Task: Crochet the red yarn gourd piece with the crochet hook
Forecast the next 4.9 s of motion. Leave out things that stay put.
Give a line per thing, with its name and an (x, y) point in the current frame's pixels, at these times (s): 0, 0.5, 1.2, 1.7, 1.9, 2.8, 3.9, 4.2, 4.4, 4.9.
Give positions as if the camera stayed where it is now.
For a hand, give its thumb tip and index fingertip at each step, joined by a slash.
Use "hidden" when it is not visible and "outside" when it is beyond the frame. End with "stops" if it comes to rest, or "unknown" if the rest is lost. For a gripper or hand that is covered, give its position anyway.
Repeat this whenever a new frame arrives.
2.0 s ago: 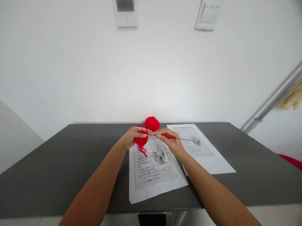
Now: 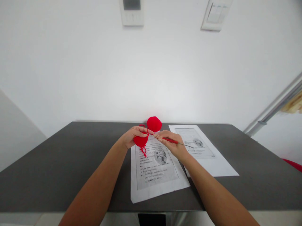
red crocheted gourd piece: (141, 140) (148, 137) (149, 137) (148, 140) (145, 139) (141, 141) (144, 142) (145, 141) (147, 141) (150, 141)
red-handled crochet hook: (172, 141) (176, 135) (173, 140) (172, 144) (173, 145) (176, 140) (175, 134) (176, 136) (176, 137) (172, 142)
left hand: (147, 136)/(151, 133) (153, 133)/(154, 129) (155, 133)/(155, 125) (154, 134)/(156, 127) (151, 133)/(154, 126) (149, 136)/(153, 131) (151, 137)/(153, 133) (152, 136)/(153, 132) (153, 136)/(154, 132) (156, 136)/(158, 129)
right hand: (159, 140)/(157, 139) (163, 132)/(163, 133) (161, 136)/(159, 137) (160, 139)/(158, 138) (160, 140)/(157, 139) (161, 138)/(160, 137) (163, 133)/(163, 135) (162, 134)/(162, 135) (162, 135)/(161, 135) (160, 138)/(156, 137)

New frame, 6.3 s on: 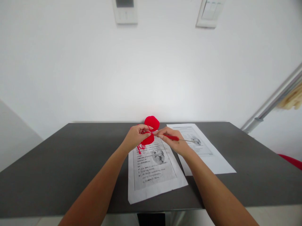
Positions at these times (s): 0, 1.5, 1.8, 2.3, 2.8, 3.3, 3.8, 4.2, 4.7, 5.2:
red crocheted gourd piece: (148, 139) (149, 136) (148, 135) (148, 140) (148, 144) (149, 140) (151, 141) (151, 142) (147, 141) (141, 138)
red-handled crochet hook: (174, 138) (165, 143) (167, 139) (171, 132) (167, 143) (170, 138) (169, 139) (163, 146) (169, 141) (172, 140)
left hand: (150, 134)/(153, 129) (150, 132)/(151, 126) (147, 132)/(151, 129) (151, 134)/(152, 132) (151, 140)/(153, 137) (154, 135)/(155, 127) (156, 134)/(157, 125) (158, 134)/(158, 127) (153, 136)/(158, 129) (149, 133)/(154, 123)
right hand: (160, 136)/(158, 138) (156, 137)/(152, 137) (156, 135)/(153, 136) (159, 131)/(158, 132) (154, 141)/(151, 140) (157, 134)/(156, 136) (157, 134)/(155, 136) (155, 137)/(153, 137) (156, 137)/(155, 136) (158, 136)/(156, 135)

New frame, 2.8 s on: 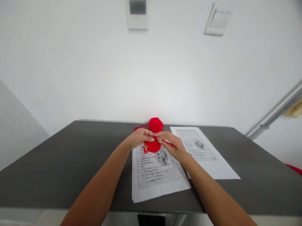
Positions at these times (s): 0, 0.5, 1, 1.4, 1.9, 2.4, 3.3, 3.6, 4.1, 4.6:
red crocheted gourd piece: (153, 146) (154, 142) (156, 142) (156, 143) (152, 143) (147, 139) (144, 140) (144, 141) (151, 138) (155, 139)
red-handled crochet hook: (172, 145) (176, 141) (174, 141) (168, 149) (175, 144) (177, 142) (180, 141) (181, 139) (180, 138) (178, 139)
left hand: (157, 141)/(158, 139) (160, 137)/(160, 129) (162, 136)/(162, 128) (163, 136)/(164, 129) (159, 138)/(164, 131) (155, 135)/(160, 125) (151, 136)/(158, 130) (151, 137)/(158, 133) (157, 136)/(158, 131) (161, 137)/(162, 129)
right hand: (160, 142)/(157, 141) (163, 136)/(161, 138) (162, 137)/(161, 138) (160, 139)/(159, 139) (162, 139)/(161, 138) (164, 138)/(162, 138) (165, 138)/(164, 138) (167, 138)/(166, 138) (167, 133)/(166, 133) (164, 135)/(163, 135)

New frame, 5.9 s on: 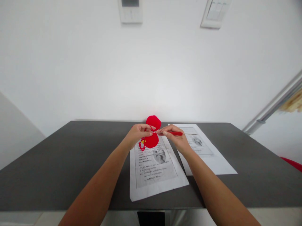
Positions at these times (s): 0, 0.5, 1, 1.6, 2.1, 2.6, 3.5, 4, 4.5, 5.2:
red-handled crochet hook: (176, 133) (177, 136) (176, 137) (175, 137) (175, 139) (174, 141) (174, 142) (174, 142) (176, 141) (174, 142)

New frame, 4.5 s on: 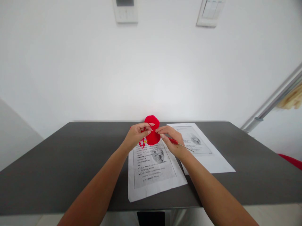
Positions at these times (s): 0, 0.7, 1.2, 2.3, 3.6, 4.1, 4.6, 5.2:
red crocheted gourd piece: (153, 138) (152, 136) (151, 136) (151, 137) (151, 136) (148, 134) (148, 141) (150, 138)
red-handled crochet hook: (173, 141) (171, 142) (171, 141) (169, 142) (163, 144) (166, 139) (170, 135) (169, 137)
left hand: (152, 132)/(154, 128) (152, 132)/(153, 126) (153, 131)/(153, 125) (153, 130)/(153, 126) (153, 131)/(153, 126) (148, 132)/(151, 128) (150, 136)/(150, 134) (154, 136)/(154, 129)
right hand: (162, 135)/(158, 136) (160, 137)/(157, 136) (158, 136)/(156, 135) (158, 137)/(155, 135) (155, 137)/(152, 135) (155, 135)/(153, 135) (157, 133)/(155, 134) (157, 134)/(155, 133)

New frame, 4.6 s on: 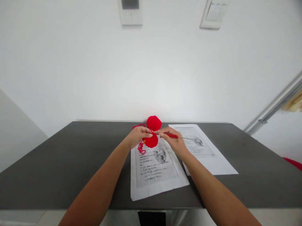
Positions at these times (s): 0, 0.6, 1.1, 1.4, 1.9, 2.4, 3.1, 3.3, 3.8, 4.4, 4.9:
red crocheted gourd piece: (151, 141) (152, 139) (153, 137) (153, 140) (151, 141) (145, 137) (144, 137) (141, 137) (139, 138) (141, 141) (141, 142)
red-handled crochet hook: (173, 136) (171, 137) (167, 142) (164, 147) (169, 139) (172, 138) (173, 138) (172, 142) (172, 140) (173, 136) (174, 139)
left hand: (153, 136)/(152, 134) (156, 137)/(157, 129) (155, 135)/(156, 126) (158, 135)/(160, 130) (156, 136)/(159, 131) (152, 134)/(155, 127) (150, 133)/(152, 128) (148, 133)/(152, 129) (146, 136)/(150, 133) (148, 138)/(151, 134) (148, 140)/(151, 136)
right hand: (160, 134)/(158, 134) (159, 134)/(157, 134) (158, 136)/(157, 137) (156, 138)/(154, 136) (158, 135)/(156, 135) (160, 134)/(157, 133) (161, 135)/(158, 134) (158, 139)/(155, 139) (158, 140)/(156, 139) (160, 135)/(159, 136) (161, 139)/(158, 139)

